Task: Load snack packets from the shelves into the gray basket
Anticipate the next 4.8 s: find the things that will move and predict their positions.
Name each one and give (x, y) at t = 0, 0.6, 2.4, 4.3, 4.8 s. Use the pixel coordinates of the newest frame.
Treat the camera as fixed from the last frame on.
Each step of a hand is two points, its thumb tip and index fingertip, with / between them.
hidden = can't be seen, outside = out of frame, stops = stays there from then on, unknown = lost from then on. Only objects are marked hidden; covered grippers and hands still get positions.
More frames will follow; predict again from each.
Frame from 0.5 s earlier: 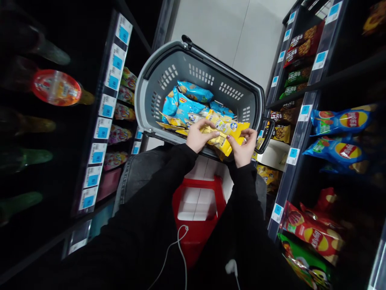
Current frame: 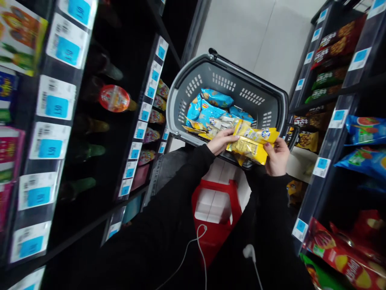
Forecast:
yellow snack packet: (247, 147) (195, 97) hidden (190, 115) (190, 120)
yellow snack packet: (263, 135) (261, 137) (273, 139) (277, 139) (278, 140)
left hand: (240, 139)/(239, 132) (195, 104)/(189, 96) unknown
right hand: (265, 144)/(270, 140) (275, 138)/(276, 136) (286, 141)/(286, 139) (292, 142)/(291, 141) (292, 142)/(291, 141)

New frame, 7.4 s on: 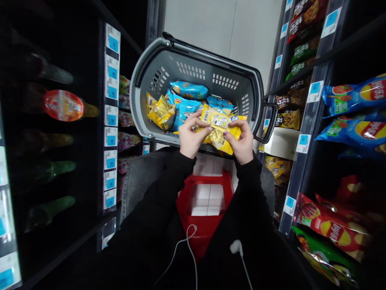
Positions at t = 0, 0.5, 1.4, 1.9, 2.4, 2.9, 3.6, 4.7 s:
yellow snack packet: (220, 127) (221, 128) (225, 132) (223, 137) (221, 141) (230, 138) (233, 136) (170, 111)
left hand: (212, 128)/(207, 128) (214, 131)/(202, 124) (221, 142)/(216, 122) (216, 133)/(216, 128) (200, 118)/(215, 119) (195, 112)/(205, 115) (227, 137)/(223, 133) (169, 115)/(163, 108)
right hand: (226, 132)/(231, 126) (228, 129)/(232, 119) (233, 138)/(236, 125) (235, 139)/(233, 131) (239, 139)/(231, 135) (242, 138)/(242, 134) (250, 130)/(252, 126) (243, 130)/(242, 125)

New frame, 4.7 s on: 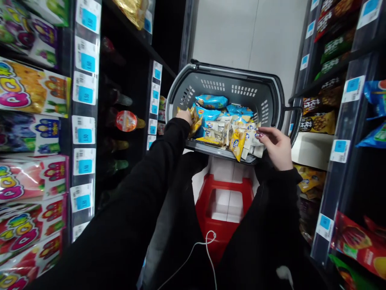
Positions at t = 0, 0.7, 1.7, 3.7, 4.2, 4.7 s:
yellow snack packet: (194, 119) (192, 119) (191, 127) (185, 130) stops
yellow snack packet: hidden hidden hidden (333, 199) (234, 145) (239, 149)
left hand: (193, 123)/(189, 117) (197, 125)/(191, 115) (202, 131)/(187, 126) (243, 190)/(254, 154) (221, 147)/(222, 129) (229, 148)/(228, 140)
right hand: (260, 135)/(259, 130) (264, 133)/(262, 129) (262, 135)/(260, 130) (325, 220)/(333, 205) (248, 144)/(251, 154) (251, 151)/(259, 133)

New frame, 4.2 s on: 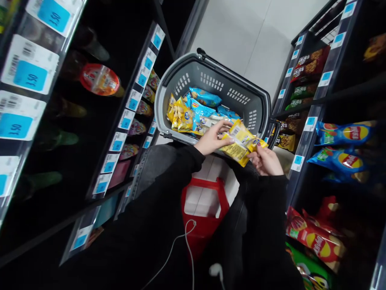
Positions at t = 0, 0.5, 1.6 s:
left hand: (234, 141)/(234, 125) (238, 144)/(235, 137) (235, 138)/(226, 130)
right hand: (256, 143)/(253, 153) (260, 150)/(265, 137) (248, 145)/(258, 146)

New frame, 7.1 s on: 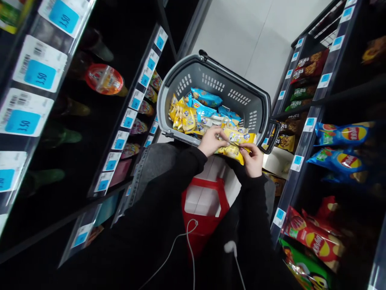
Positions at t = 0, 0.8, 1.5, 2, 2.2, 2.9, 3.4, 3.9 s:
yellow snack packet: (235, 145) (240, 143) (242, 147) (240, 145) (239, 144) (237, 149) (217, 148) (189, 114)
left hand: (228, 144)/(226, 140) (232, 144)/(228, 138) (234, 145)/(231, 143) (233, 143)/(226, 141) (234, 144)/(227, 133) (231, 158)/(233, 149) (212, 154)/(210, 142) (197, 120)/(198, 109)
right hand: (241, 149)/(240, 147) (249, 147)/(250, 140) (254, 150)/(248, 148) (248, 147)/(249, 151) (243, 145)/(253, 149) (251, 146)/(248, 144) (237, 149)/(233, 144) (248, 145)/(245, 140)

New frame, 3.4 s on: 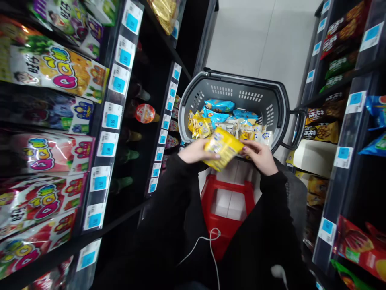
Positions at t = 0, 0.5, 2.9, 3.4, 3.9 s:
yellow snack packet: (223, 149) (203, 123) (207, 128) stops
left hand: (217, 156)/(217, 145) (210, 127)/(210, 116) (244, 165)/(259, 152) (242, 164)/(258, 153) (253, 171)/(255, 171)
right hand: (242, 148)/(240, 143) (256, 142)/(254, 137) unknown

